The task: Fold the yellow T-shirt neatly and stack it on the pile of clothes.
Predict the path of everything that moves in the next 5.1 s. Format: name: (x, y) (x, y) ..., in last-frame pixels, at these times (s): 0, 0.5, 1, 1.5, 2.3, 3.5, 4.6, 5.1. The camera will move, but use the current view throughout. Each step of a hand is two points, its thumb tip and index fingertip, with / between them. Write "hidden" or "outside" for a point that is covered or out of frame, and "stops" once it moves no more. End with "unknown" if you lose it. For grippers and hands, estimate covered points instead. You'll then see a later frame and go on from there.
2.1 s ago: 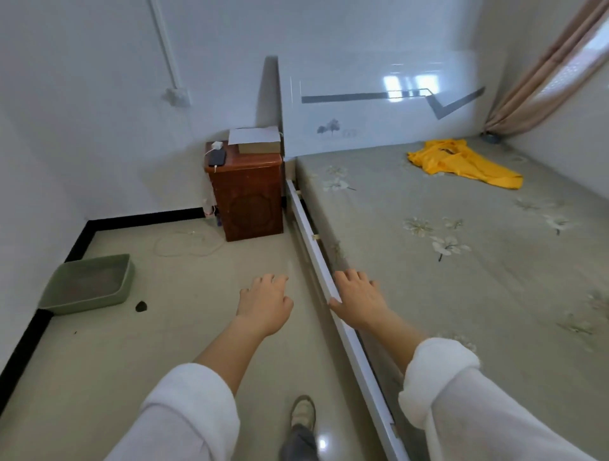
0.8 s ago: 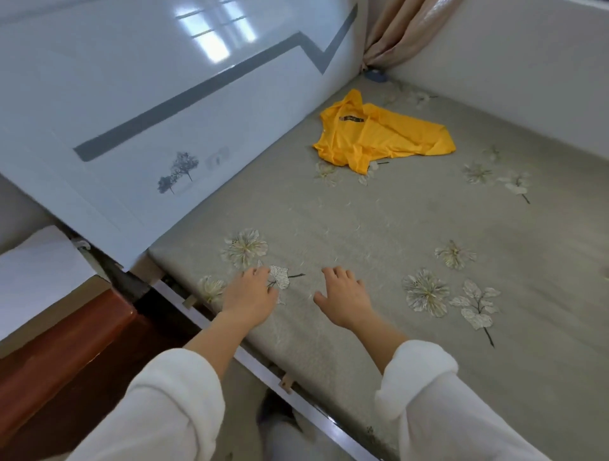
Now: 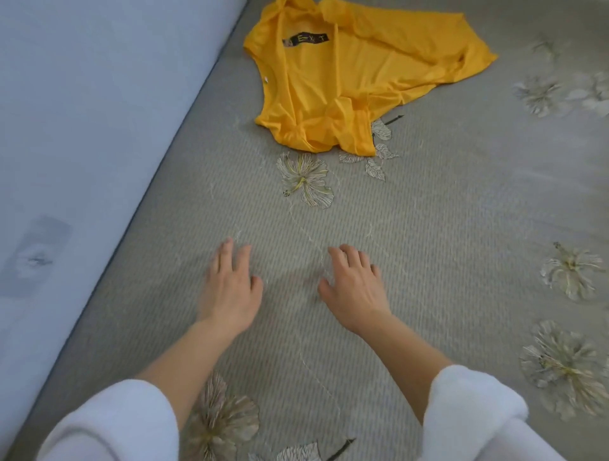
yellow T-shirt: (357, 67) (357, 67) (329, 111) (329, 225) (377, 315) (588, 442) (464, 341) (425, 369)
left hand: (254, 272)/(240, 243) (236, 211)/(228, 188) (239, 213)/(227, 190) (298, 363)/(301, 354) outside unknown
right hand: (321, 273)/(331, 247) (294, 157)/(306, 123) (283, 204)/(273, 191) (399, 387)/(379, 379) outside unknown

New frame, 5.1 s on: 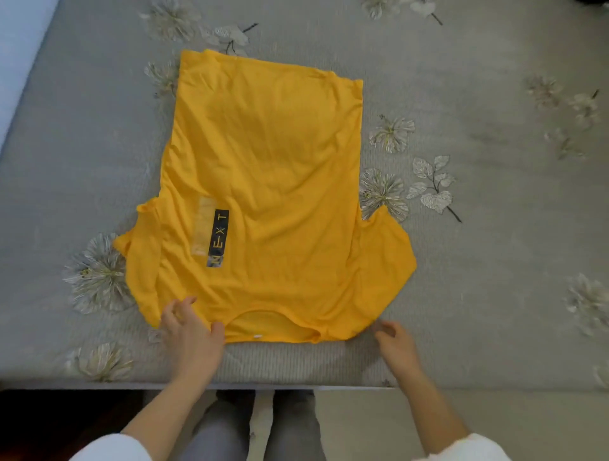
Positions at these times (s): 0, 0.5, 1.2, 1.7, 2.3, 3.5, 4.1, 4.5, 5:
yellow T-shirt: (266, 200) (281, 218) (290, 214) (274, 211) (257, 194) (264, 205) (269, 206) (277, 267) (273, 238)
left hand: (215, 325)/(192, 303) (348, 325)/(350, 289) (370, 380)/(367, 331) (347, 357)/(354, 338) (103, 273)/(111, 274) (184, 341)/(197, 296) (204, 312)/(221, 289) (208, 371)/(199, 391) (201, 228)/(189, 236)
right hand: (378, 334)/(377, 327) (415, 267)/(422, 271) (376, 271)/(374, 268) (345, 287)/(341, 268) (211, 290)/(209, 248) (293, 309)/(295, 276) (341, 305)/(333, 284) (368, 367)/(372, 377) (360, 231)/(350, 233)

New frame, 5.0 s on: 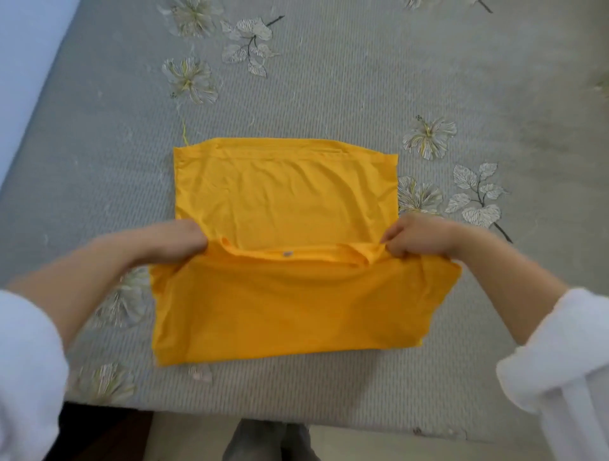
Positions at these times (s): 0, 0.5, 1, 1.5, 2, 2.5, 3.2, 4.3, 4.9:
yellow T-shirt: (290, 257) (285, 218) (285, 223) (290, 244) (278, 244) (235, 245) (228, 244) (271, 301) (281, 308)
left hand: (210, 243)/(195, 254) (215, 231)/(194, 205) (163, 291)/(155, 289) (362, 310)/(347, 288) (386, 318)/(381, 296) (238, 298)/(241, 275) (250, 322)/(225, 322) (167, 301)/(166, 298) (208, 306)/(198, 305)
right hand: (393, 253)/(380, 254) (376, 231)/(393, 214) (387, 284)/(391, 279) (416, 229)/(418, 235) (391, 214)/(408, 213) (272, 162)/(284, 159) (289, 225)/(294, 231) (297, 209)/(298, 208) (290, 248)/(277, 235)

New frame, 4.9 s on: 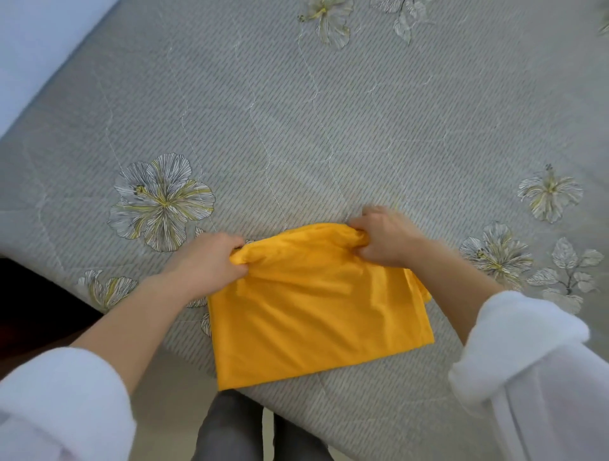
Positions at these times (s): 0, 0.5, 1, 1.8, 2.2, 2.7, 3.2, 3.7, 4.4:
yellow T-shirt: (319, 304) (401, 341) hidden hidden hidden hidden outside outside outside
left hand: (248, 268)/(240, 263) (282, 319)/(293, 315) unknown
right hand: (354, 246)/(344, 225) (491, 392)/(502, 381) unknown

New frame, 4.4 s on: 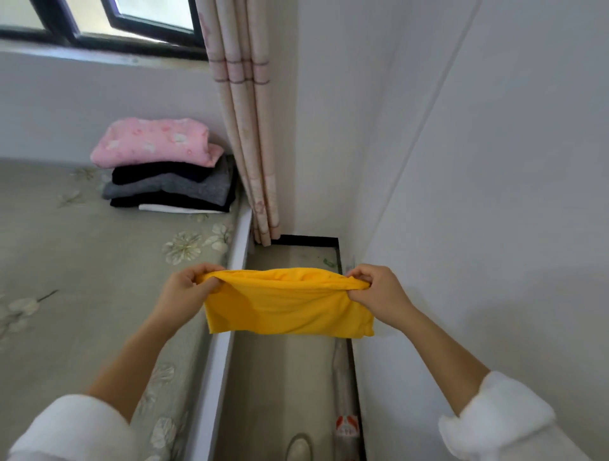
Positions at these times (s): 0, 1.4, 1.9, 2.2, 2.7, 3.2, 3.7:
yellow T-shirt: (288, 302) (146, 94) (156, 120) (162, 133) stops
left hand: (218, 278)/(226, 272) (75, 87)/(74, 79) (109, 94)/(103, 92) (135, 121)/(128, 120) (146, 119)/(143, 124) (151, 133)/(140, 133) (158, 126)/(144, 129)
right hand: (348, 294)/(341, 281) (176, 86)/(173, 81) (182, 101)/(177, 99) (171, 126)/(168, 120) (171, 128)/(173, 117) (174, 139)/(180, 131) (180, 138)/(186, 133)

